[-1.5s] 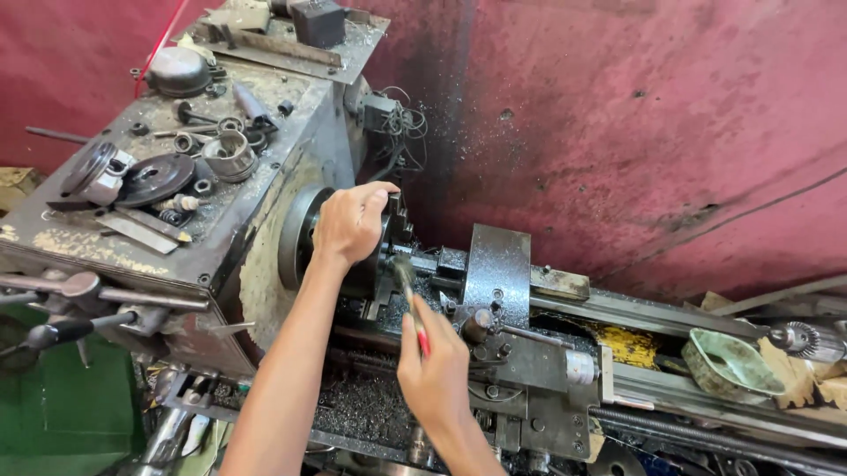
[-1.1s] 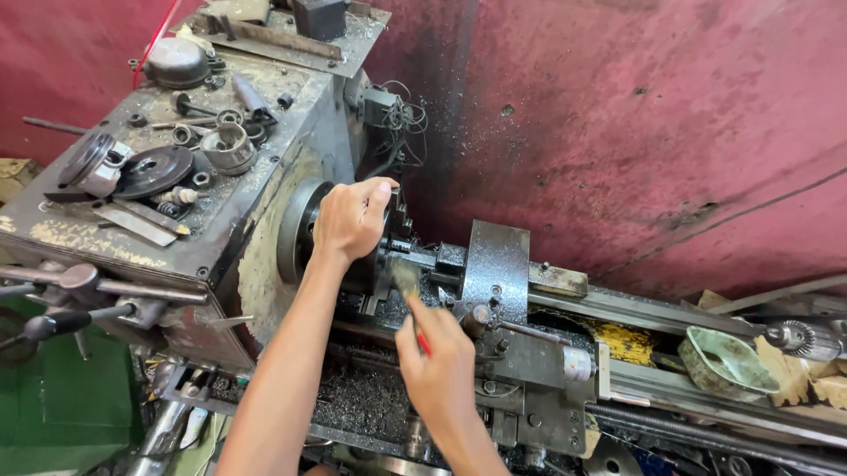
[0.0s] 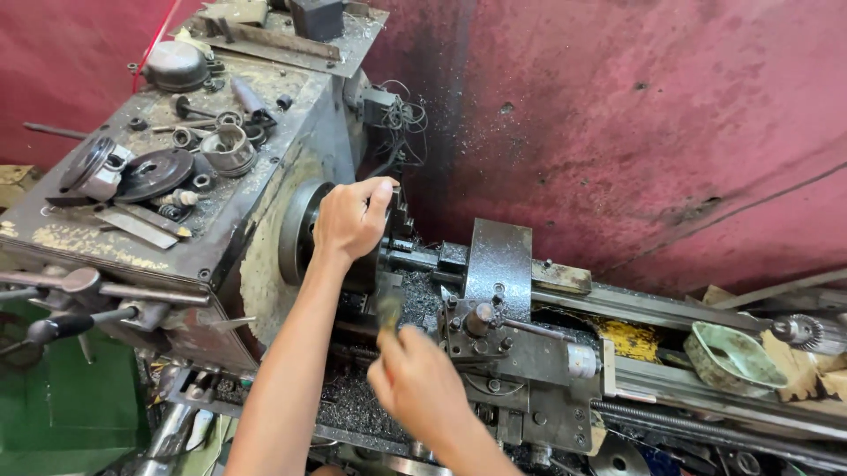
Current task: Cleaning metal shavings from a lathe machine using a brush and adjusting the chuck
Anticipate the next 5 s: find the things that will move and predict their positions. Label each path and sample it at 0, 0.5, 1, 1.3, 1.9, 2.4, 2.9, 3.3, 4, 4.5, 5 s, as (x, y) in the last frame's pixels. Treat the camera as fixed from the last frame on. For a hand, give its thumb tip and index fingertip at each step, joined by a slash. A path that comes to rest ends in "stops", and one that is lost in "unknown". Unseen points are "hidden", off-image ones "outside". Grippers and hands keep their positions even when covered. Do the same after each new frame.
small red-handled brush: (389, 332) (381, 353) (409, 289) (393, 351) (408, 322) (392, 328) (400, 340) (395, 345) (413, 287) (419, 240) (395, 277)
left hand: (384, 184)/(397, 186) (384, 184)/(395, 186) (385, 185)/(397, 187) (386, 185)/(397, 187) (394, 191)/(399, 187) (396, 194)/(399, 188) (400, 196)/(399, 187) (391, 195)/(397, 187) (380, 201)/(397, 185) (376, 198)/(397, 183) (365, 188)/(393, 181)
right hand: (378, 358)/(383, 346) (375, 384)/(382, 376) (401, 306)/(402, 280) (387, 381)/(383, 354) (401, 341)/(398, 319) (386, 349)/(384, 317) (394, 358)/(392, 331) (388, 360)/(387, 333) (407, 298)/(410, 274) (417, 253)/(418, 237) (387, 304)/(390, 283)

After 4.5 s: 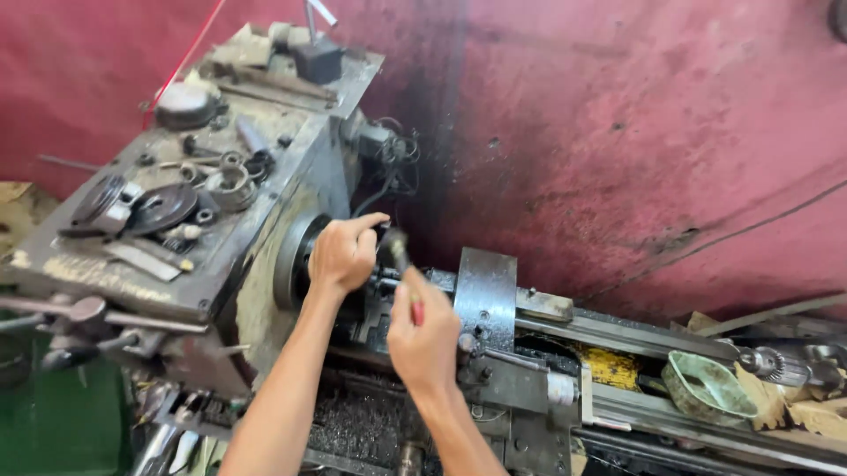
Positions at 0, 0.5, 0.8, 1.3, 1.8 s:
small red-handled brush: (406, 275) (384, 308) (391, 270) (390, 267) (395, 294)
left hand: (367, 233)/(387, 219) (357, 224)/(383, 217) (357, 225)/(383, 218) (356, 224)/(380, 213) (370, 216)/(365, 196)
right hand: (404, 288)/(406, 271) (376, 334)/(379, 314) (388, 290)/(391, 267) (385, 293)/(387, 271) (391, 307)/(394, 286)

